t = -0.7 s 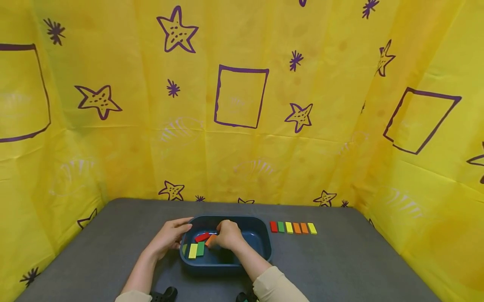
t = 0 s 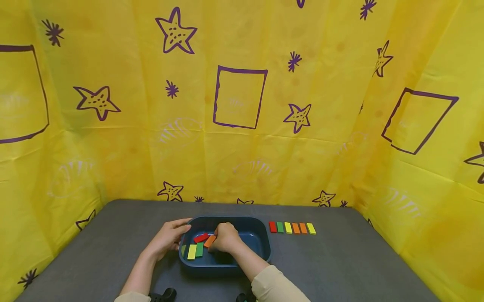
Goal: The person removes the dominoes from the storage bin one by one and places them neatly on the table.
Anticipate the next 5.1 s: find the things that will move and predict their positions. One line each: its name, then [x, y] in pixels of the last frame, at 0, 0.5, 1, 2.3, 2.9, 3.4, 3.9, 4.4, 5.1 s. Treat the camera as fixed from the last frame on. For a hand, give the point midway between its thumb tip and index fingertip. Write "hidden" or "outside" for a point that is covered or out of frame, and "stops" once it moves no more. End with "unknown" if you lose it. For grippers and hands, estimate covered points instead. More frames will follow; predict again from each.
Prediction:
orange domino: [209, 242] [211, 237] [211, 229] [244, 213] [274, 213] [296, 214] [315, 219] [321, 226] [319, 227]
right hand: [208, 248] [208, 243] [209, 235] [242, 215] [274, 215] [296, 218] [316, 223] [324, 230] [322, 232]

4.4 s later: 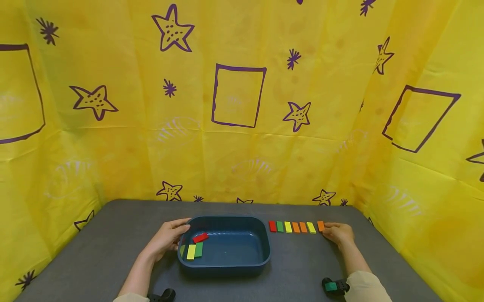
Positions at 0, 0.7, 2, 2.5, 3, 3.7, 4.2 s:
right hand: [324, 230] [322, 231] [309, 221] [282, 217] [255, 217] [222, 223] [200, 232]

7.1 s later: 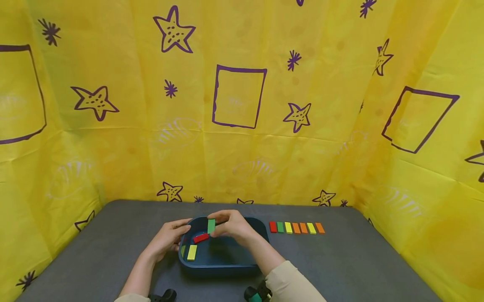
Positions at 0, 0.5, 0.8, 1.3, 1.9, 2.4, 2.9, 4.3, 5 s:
green domino: [211, 226] [226, 216] [233, 212] [247, 205] [266, 202] [286, 203] [312, 206] [327, 225] [327, 227]
right hand: [206, 227] [221, 217] [230, 212] [246, 207] [267, 204] [287, 205] [313, 209] [330, 229] [331, 231]

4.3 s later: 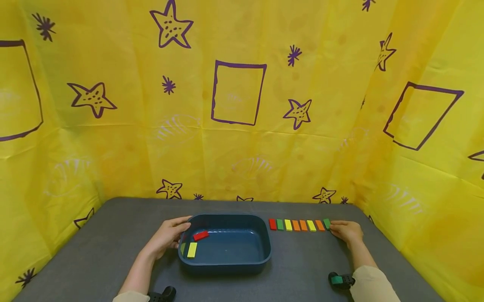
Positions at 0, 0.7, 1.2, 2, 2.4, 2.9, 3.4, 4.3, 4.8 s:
right hand: [330, 227] [331, 229] [333, 227] [306, 207] [278, 207] [245, 215] [222, 223] [184, 242] [184, 252]

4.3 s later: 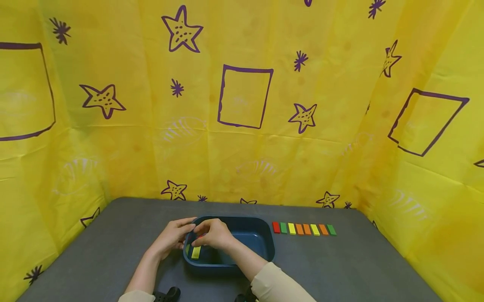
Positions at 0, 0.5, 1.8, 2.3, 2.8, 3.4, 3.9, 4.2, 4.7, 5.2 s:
yellow domino: [196, 253] [196, 251] [197, 248] [198, 242] [208, 228] [226, 213] [245, 206] [258, 204] [278, 206] [300, 211]
right hand: [189, 242] [189, 253] [191, 254] [192, 247] [203, 229] [223, 212] [243, 206] [257, 204] [278, 207] [301, 212]

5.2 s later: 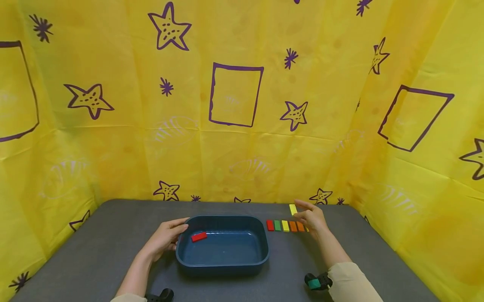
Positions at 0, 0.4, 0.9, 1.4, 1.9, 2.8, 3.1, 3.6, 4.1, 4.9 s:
yellow domino: [293, 209] [311, 215] [329, 221] [335, 225] stops
right hand: [294, 210] [311, 215] [330, 221] [337, 225] [335, 225] [334, 225] [336, 226] [339, 222] [326, 213] [283, 203]

